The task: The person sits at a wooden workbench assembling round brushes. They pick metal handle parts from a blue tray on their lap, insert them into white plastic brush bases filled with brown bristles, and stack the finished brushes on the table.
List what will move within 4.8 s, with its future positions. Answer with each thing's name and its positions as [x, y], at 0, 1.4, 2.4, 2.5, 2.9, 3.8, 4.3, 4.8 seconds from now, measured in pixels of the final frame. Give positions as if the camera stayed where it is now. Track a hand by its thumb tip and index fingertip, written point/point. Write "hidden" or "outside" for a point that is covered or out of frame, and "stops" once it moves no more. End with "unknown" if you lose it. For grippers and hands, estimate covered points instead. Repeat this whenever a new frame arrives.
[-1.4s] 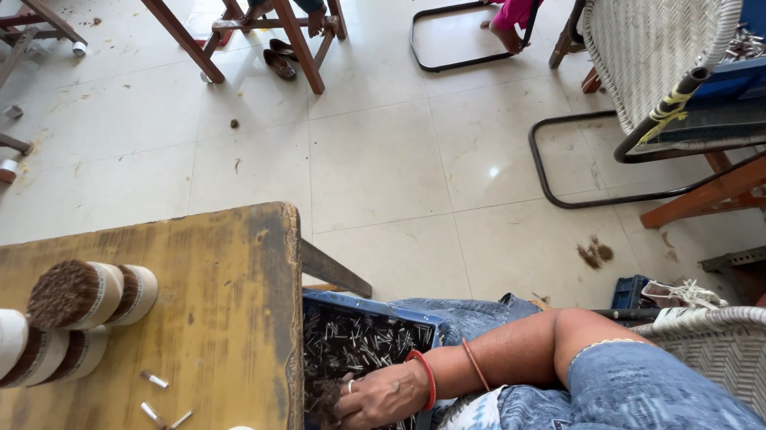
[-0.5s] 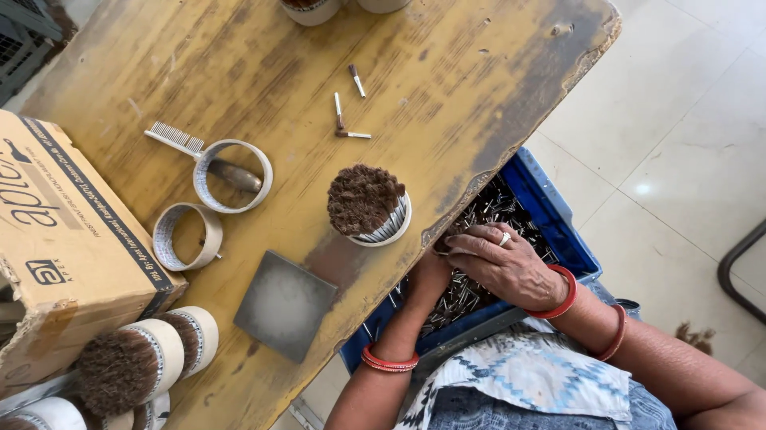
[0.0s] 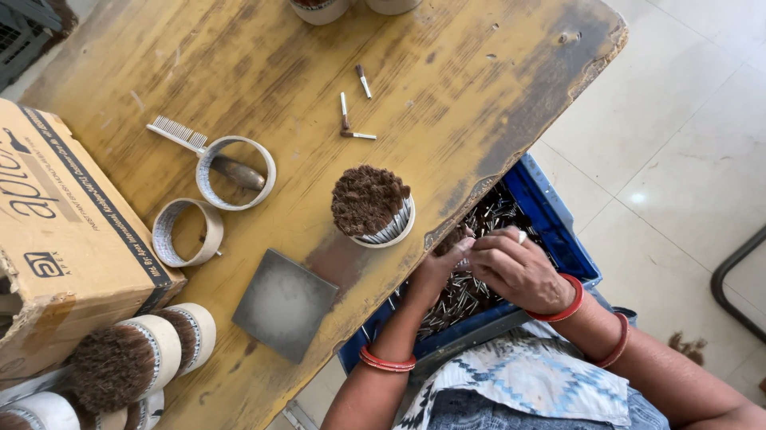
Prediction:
bunch of brown bristle tips with metal ferrules: [452, 245] [454, 251] [446, 246] [458, 249] [469, 270] [454, 244] [466, 247] [467, 255]
left hand: [468, 244]/[464, 231] [460, 242]/[460, 227] [470, 252]/[457, 227] [477, 257]/[460, 217] [487, 270]/[466, 210] [473, 243]/[474, 228] [479, 247]/[487, 236] [499, 276]/[498, 248]
right hand: [470, 266]/[471, 252] [463, 273]/[459, 240] [478, 257]/[475, 211] [480, 273]/[467, 231] [486, 293]/[463, 256] [497, 262]/[490, 248] [528, 253]/[495, 249] [478, 306]/[456, 249]

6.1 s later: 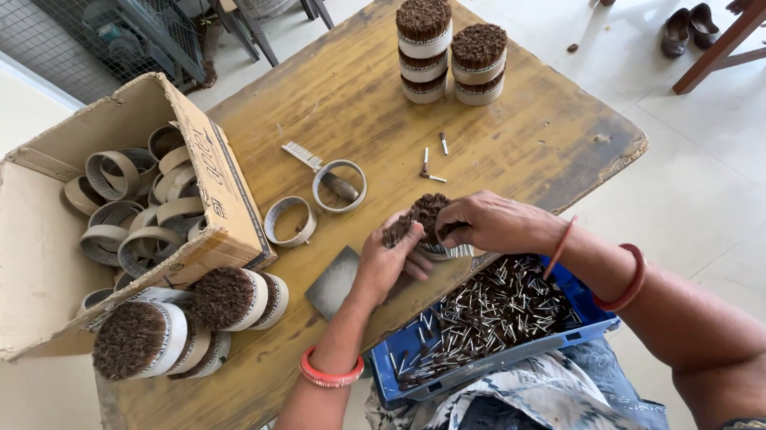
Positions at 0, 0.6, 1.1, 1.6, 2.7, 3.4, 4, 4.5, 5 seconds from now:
bunch of brown bristle tips with metal ferrules: [399, 231] [398, 208] [379, 199] [414, 218] [397, 212] [389, 207] [403, 225] [438, 218] hidden
white ring filled with brown bristles: [436, 225] [439, 208] [438, 225] [438, 225] [427, 215] [421, 212] [421, 212] [423, 210] [430, 208]
left hand: [416, 224]/[416, 218] [417, 201]/[420, 204] [400, 191]/[406, 188] [441, 229]/[395, 161] [407, 205]/[409, 212] [407, 205]/[416, 202] [425, 219]/[395, 165] [452, 251]/[409, 165] [459, 250]/[410, 166]
right hand: [447, 247]/[440, 235] [456, 229]/[444, 217] [443, 266]/[422, 201] [419, 226]/[410, 207] [450, 238]/[438, 231] [413, 252]/[394, 177] [424, 242]/[394, 226] [454, 230]/[437, 227] [465, 232]/[442, 223]

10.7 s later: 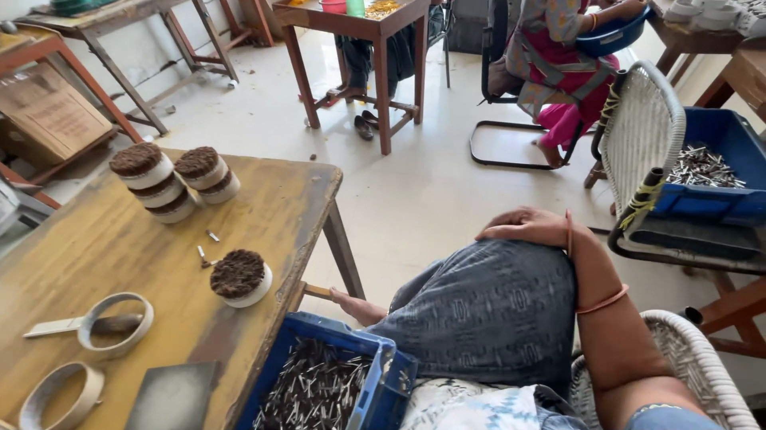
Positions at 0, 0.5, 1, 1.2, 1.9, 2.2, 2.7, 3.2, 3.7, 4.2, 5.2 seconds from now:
blue plastic tray: [321, 385] [339, 392] [349, 397] [366, 362] [354, 372] [358, 367] stops
right hand: [487, 235]/[480, 240] [350, 285]/[340, 294] [401, 288]/[397, 291] [413, 270]/[406, 276] [426, 314]/[406, 280] [424, 306]/[406, 276] [346, 318]/[319, 290] [346, 340]/[333, 335] [355, 316]/[343, 313] [346, 325]/[332, 312] [353, 356]/[325, 327]

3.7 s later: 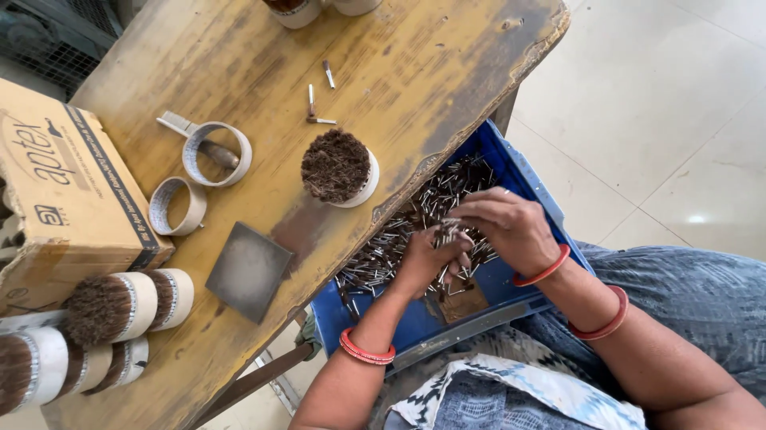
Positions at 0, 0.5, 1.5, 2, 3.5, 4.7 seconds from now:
bunch of brown bristle tips with metal ferrules: [446, 234] [438, 231] [442, 243] [432, 246] [424, 242] [428, 239]
left hand: [466, 247]/[466, 245] [456, 238]/[445, 222] [465, 259]/[464, 238] [443, 228]/[457, 224] [428, 225]/[439, 223] [443, 239]/[450, 231]
right hand: [465, 229]/[453, 218] [449, 239]/[440, 214] [440, 272]/[424, 225] [459, 247]/[441, 227] [445, 263]/[431, 247] [455, 264]/[435, 250]

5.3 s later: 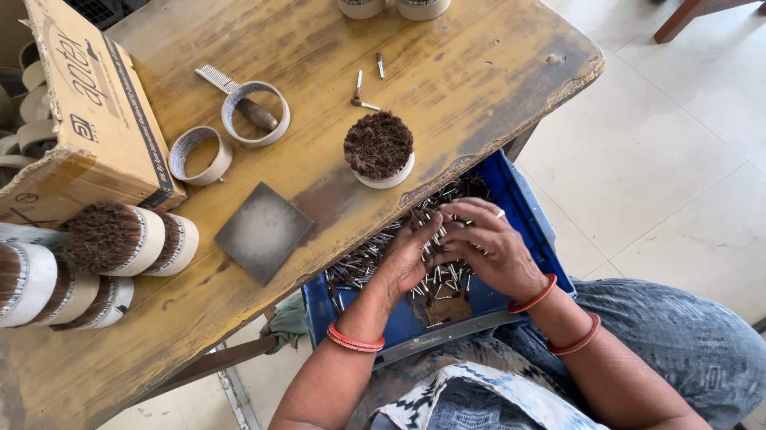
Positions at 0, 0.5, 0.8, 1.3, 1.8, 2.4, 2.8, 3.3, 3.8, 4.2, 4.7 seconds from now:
left hand: [435, 215]/[445, 213] [462, 245]/[464, 222] [459, 245]/[461, 231] [453, 241]/[456, 236] [446, 223]/[453, 221] [446, 220]/[454, 219] [454, 235]/[462, 222] [459, 247]/[463, 229] [434, 225]/[446, 220] [454, 238]/[460, 231] [448, 224]/[457, 214]
right hand: [453, 249]/[444, 242] [442, 273]/[433, 214] [453, 257]/[439, 233] [456, 256]/[440, 238] [457, 253]/[449, 234] [467, 246]/[455, 229] [461, 248]/[453, 232] [439, 273]/[427, 224] [449, 244]/[446, 235] [450, 256]/[440, 236] [462, 243]/[460, 227]

